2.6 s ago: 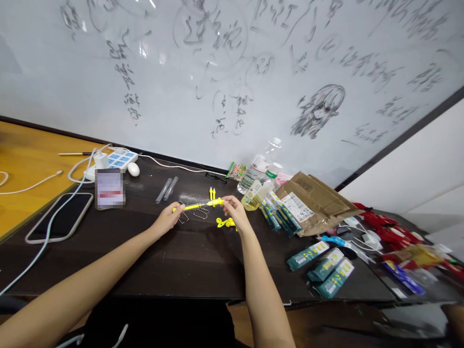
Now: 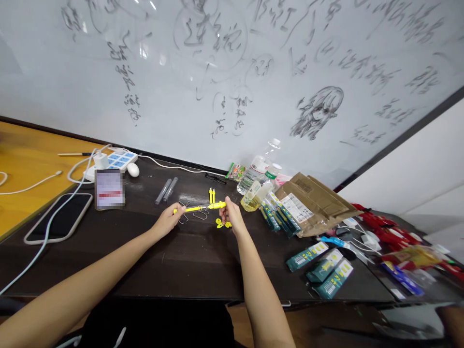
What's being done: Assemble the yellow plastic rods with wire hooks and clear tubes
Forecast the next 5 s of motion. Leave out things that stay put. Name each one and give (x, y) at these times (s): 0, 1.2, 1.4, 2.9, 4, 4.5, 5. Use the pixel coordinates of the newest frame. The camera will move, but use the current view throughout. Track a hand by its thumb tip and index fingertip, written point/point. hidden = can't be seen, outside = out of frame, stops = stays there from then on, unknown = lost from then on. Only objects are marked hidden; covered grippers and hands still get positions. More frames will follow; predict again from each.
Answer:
right hand: (226, 198)/(224, 208) (223, 200)/(225, 210) (223, 201)/(225, 207) (224, 199)/(224, 209) (218, 203)/(217, 199) (220, 201)/(219, 197) (220, 202)/(221, 195)

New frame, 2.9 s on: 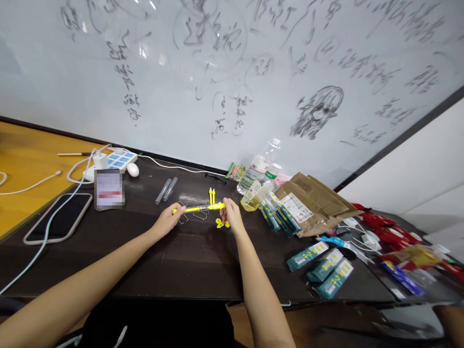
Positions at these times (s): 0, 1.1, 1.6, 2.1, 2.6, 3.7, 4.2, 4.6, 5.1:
right hand: (224, 199)/(224, 209) (218, 204)/(217, 199) (220, 201)/(219, 197) (220, 202)/(220, 195) (218, 203)/(223, 202) (218, 203)/(221, 199) (218, 203)/(222, 199) (218, 203)/(222, 200) (219, 202)/(221, 196)

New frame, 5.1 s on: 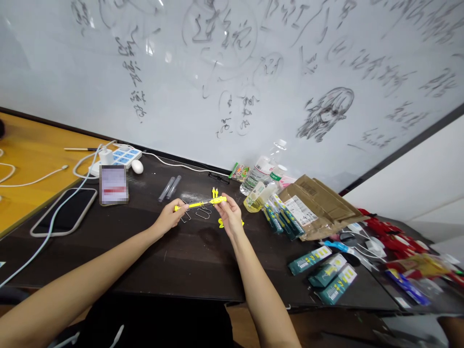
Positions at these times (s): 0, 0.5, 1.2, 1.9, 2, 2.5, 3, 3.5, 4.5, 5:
long yellow plastic rod assembly: (200, 204) (200, 204) (200, 205) (200, 204) (200, 204) (200, 204) (203, 216) (185, 225) (183, 222) (183, 221)
bent metal wire hook: (203, 215) (203, 215) (203, 215) (203, 215) (203, 215) (203, 215) (203, 215) (201, 217) (199, 222) (199, 224)
left hand: (189, 206)/(183, 211) (190, 207)/(183, 210) (190, 206)/(184, 212) (189, 205)/(182, 211) (189, 205)/(182, 211) (190, 206)/(183, 211) (198, 222)/(194, 228) (195, 212)/(193, 213) (191, 207)/(188, 209) (191, 208)/(188, 209)
right hand: (223, 202)/(225, 196) (223, 202)/(225, 202) (223, 202)/(225, 196) (222, 204)/(224, 203) (222, 203)/(224, 203) (222, 203)/(225, 202) (221, 203)/(222, 199) (204, 216)/(203, 209) (203, 226)/(199, 221) (208, 229)/(199, 224)

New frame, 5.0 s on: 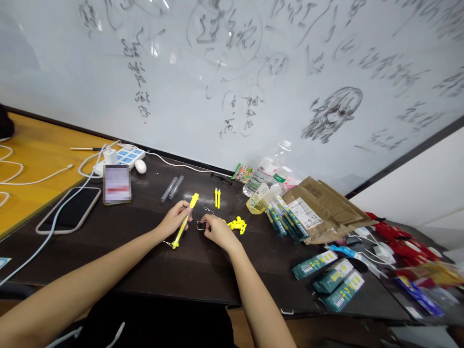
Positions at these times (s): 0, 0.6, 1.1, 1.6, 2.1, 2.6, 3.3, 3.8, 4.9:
bent metal wire hook: (201, 225) (201, 225) (200, 227) (201, 224) (203, 220) (203, 219) (199, 220) (198, 219) (196, 217)
right hand: (210, 230)/(202, 225) (209, 230)/(201, 227) (207, 230)/(201, 227) (208, 227)/(201, 226) (209, 227)/(202, 222) (207, 225)/(202, 217) (205, 226)/(199, 220) (205, 227)/(199, 222) (200, 226)/(197, 224)

